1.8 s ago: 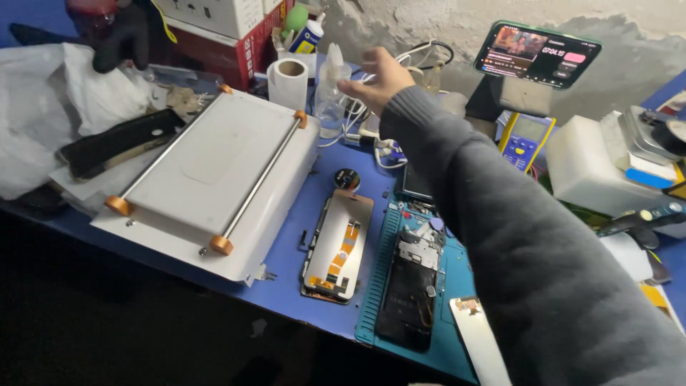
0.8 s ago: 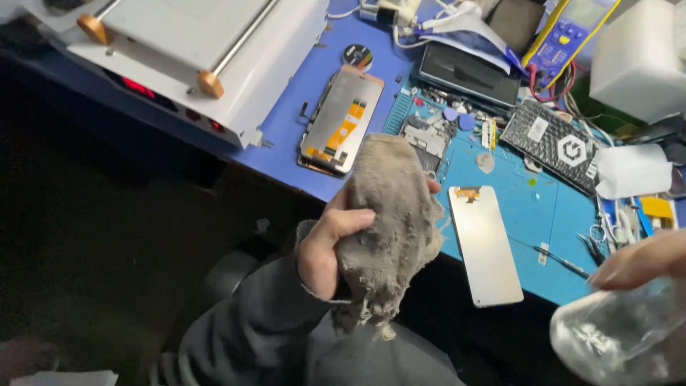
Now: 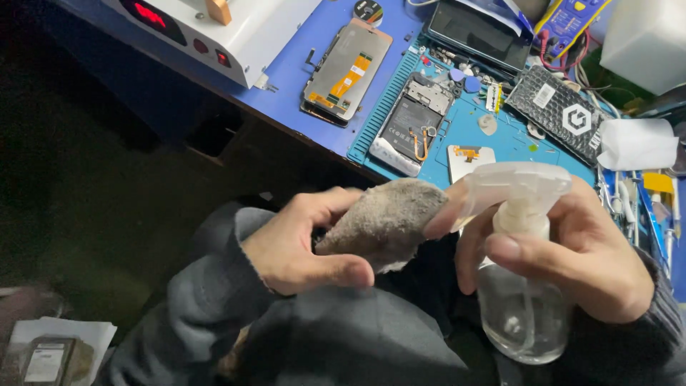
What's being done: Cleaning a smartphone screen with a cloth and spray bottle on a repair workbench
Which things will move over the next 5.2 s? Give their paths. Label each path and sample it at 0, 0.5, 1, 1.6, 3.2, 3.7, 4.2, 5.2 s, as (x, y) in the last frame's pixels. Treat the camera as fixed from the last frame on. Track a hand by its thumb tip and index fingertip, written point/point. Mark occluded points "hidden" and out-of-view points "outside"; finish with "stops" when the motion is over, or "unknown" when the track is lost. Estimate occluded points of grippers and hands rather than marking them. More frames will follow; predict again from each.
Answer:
clear plastic spray bottle: (522, 268) (460, 260) (393, 265) (398, 260) outside outside outside outside
gray frayed cleaning cloth: (386, 223) (334, 211) (297, 191) (304, 193) hidden hidden (380, 199) (561, 237)
left hand: (368, 274)/(391, 217) (315, 170)/(287, 218) (276, 198)/(277, 235) (272, 212)/(299, 173) unknown
right hand: (495, 242)/(440, 231) (489, 248)/(431, 222) (392, 236)/(363, 270) (404, 250)/(360, 236) outside outside (525, 2)/(485, 5) (614, 263)/(584, 251)

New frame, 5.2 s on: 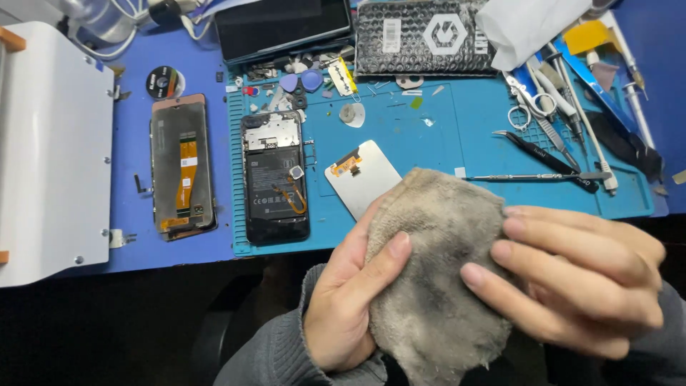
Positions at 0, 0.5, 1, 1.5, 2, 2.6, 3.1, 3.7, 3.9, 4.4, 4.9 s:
gray frayed cleaning cloth: (439, 273) (513, 320) (569, 308) (500, 283) (473, 211) (465, 216) (449, 214) (481, 217) (468, 218) (462, 215) (458, 203)
phone screen panel with short orange connector: (367, 184) (367, 184) (367, 184) (397, 223) (395, 149) (382, 164) (373, 159) (364, 149) (367, 145) (361, 141) (372, 150)
left hand: (402, 239)/(422, 185) (482, 331)/(490, 295) (388, 292)/(392, 316) (421, 292)/(429, 312) (424, 176)/(421, 167) (413, 182)/(407, 180) (400, 172)/(394, 170) (376, 149)/(370, 132) (385, 150)/(380, 133) (393, 157)/(386, 152) (402, 165)/(395, 155)
right hand: (512, 275)/(474, 274) (567, 375)/(564, 358) (602, 308)/(551, 263) (507, 262)/(451, 241) (466, 196)/(448, 184) (459, 206)/(433, 201) (468, 215)/(427, 195) (464, 183)/(455, 180) (444, 189)/(435, 180) (472, 205)/(434, 188) (467, 196)/(437, 176)

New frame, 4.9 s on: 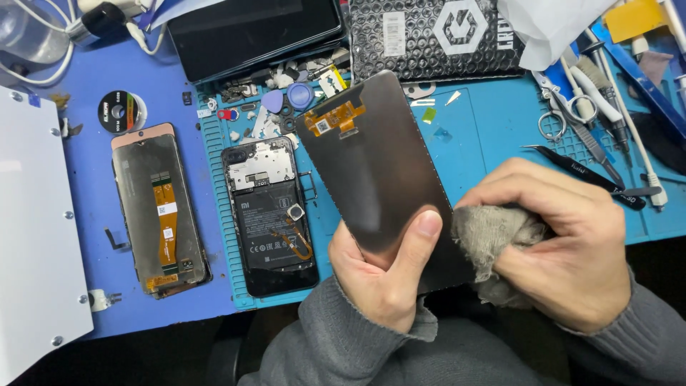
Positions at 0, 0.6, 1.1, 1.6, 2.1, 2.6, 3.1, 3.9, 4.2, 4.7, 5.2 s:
gray frayed cleaning cloth: (495, 249) (490, 245) (489, 215) (501, 275) (491, 248) (487, 245) (476, 253) (485, 204) (483, 190) (484, 185) (491, 180)
phone screen panel with short orange connector: (384, 180) (376, 189) (393, 194) (351, 172) (375, 186) (366, 187) (366, 193) (412, 207) (418, 217) (421, 220) (426, 222)
left hand: (428, 213)/(416, 196) (424, 214)/(413, 190) (431, 220)/(426, 212) (392, 190)/(348, 144) (428, 214)/(404, 180) (434, 223)/(420, 203) (427, 228)/(405, 201) (453, 231)/(420, 210) (447, 231)/(427, 210) (450, 235)/(436, 213) (455, 241)/(438, 229)
right hand: (504, 237)/(467, 217) (500, 247)/(463, 220) (496, 227)/(460, 201) (481, 261)/(469, 254) (497, 234)/(462, 210) (506, 241)/(466, 213) (490, 245)/(458, 219) (491, 211)/(462, 193) (483, 208)/(459, 187) (485, 206)/(459, 185) (493, 199)/(466, 178)

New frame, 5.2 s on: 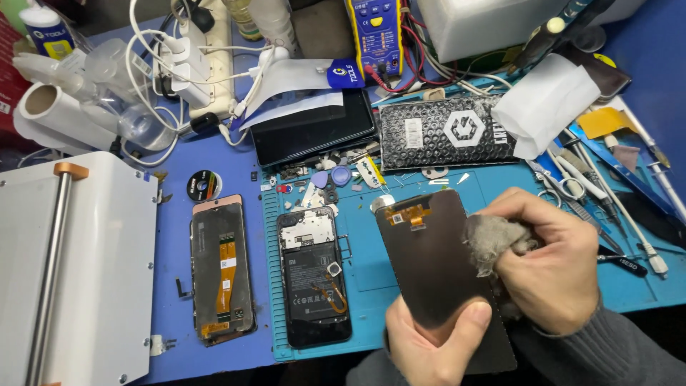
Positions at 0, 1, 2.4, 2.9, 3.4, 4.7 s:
gray frayed cleaning cloth: (496, 244) (503, 241) (506, 318) (495, 291) (489, 298) (481, 275)
phone screen panel with short orange connector: (444, 281) (450, 286) (419, 305) (439, 323) (429, 321) (442, 327)
left hand: (470, 297)/(454, 287) (479, 308)/(468, 303) (412, 259)/(396, 254) (437, 274)/(421, 263) (438, 280)/(422, 266) (420, 276)/(406, 270)
right hand: (500, 262)/(474, 242) (488, 244)/(480, 237) (496, 317)/(481, 306) (468, 274)/(474, 267) (459, 277)/(472, 269) (454, 280)/(455, 265)

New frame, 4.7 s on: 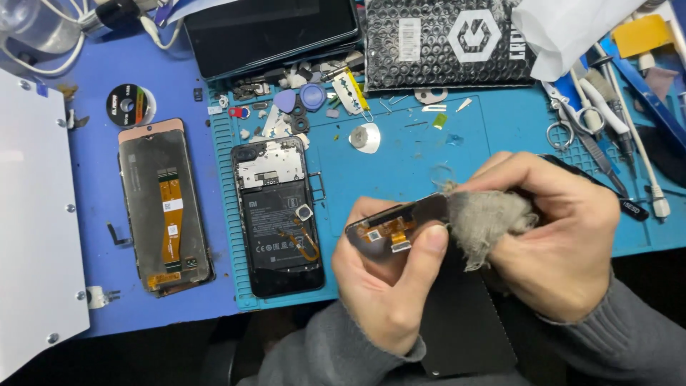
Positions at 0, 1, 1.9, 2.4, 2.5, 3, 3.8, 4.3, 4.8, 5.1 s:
gray frayed cleaning cloth: (488, 223) (503, 319) (532, 272) (514, 270) (512, 269) (481, 266) (466, 263) (466, 260) (462, 261) (463, 249)
phone screen panel with short orange connector: (442, 284) (341, 240) (460, 335) (453, 338) (450, 341) (453, 346) (449, 352) (453, 352) (457, 355) (460, 345)
left hand: (420, 225)/(401, 216) (303, 184)/(271, 163) (473, 301)/(469, 292) (473, 307)/(424, 320) (471, 310)/(420, 323) (473, 319)/(428, 332) (469, 324)/(424, 336) (471, 326)/(425, 339) (473, 326)/(424, 339) (478, 314)/(425, 331)
right hand: (453, 227)/(458, 210) (507, 332)/(476, 320) (497, 266)/(489, 262) (483, 269)/(475, 267) (484, 269)/(474, 270) (458, 274)/(450, 274) (441, 282)/(437, 281) (442, 281)/(433, 285) (442, 279)/(430, 281) (452, 257)/(430, 267)

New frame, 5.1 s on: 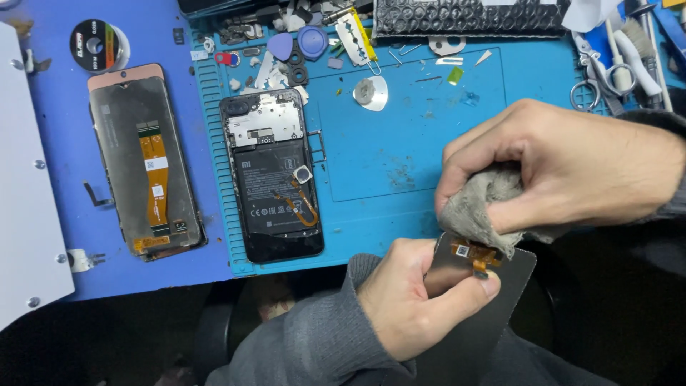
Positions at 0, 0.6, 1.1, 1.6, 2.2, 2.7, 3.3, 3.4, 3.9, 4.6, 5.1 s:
gray frayed cleaning cloth: (482, 209) (495, 210) (495, 211) (495, 212) (485, 212) (497, 218) (513, 221) (533, 222) (532, 224) (571, 236) (562, 240)
phone screen panel with short orange connector: (475, 308) (474, 307) (468, 306) (472, 308) (478, 310) (476, 309) (468, 302) (467, 301) (468, 303) (465, 302) (464, 288)
left hand: (495, 277)/(438, 294) (494, 279)/(435, 293) (491, 279)/(431, 292) (492, 281)/(430, 294) (499, 284)/(442, 298) (496, 280)/(440, 294) (493, 275)/(440, 289) (491, 274)/(440, 291) (492, 275)/(439, 290) (484, 272)/(442, 290) (488, 265)/(462, 259)
right hand: (469, 218)/(444, 228) (469, 231)/(459, 238) (469, 234)/(458, 244) (463, 235)/(458, 243) (453, 236)/(448, 244) (466, 239)/(457, 242) (493, 231)/(480, 236) (496, 232)/(484, 237) (488, 239)/(481, 236) (542, 255)/(528, 253) (536, 236)/(497, 227)

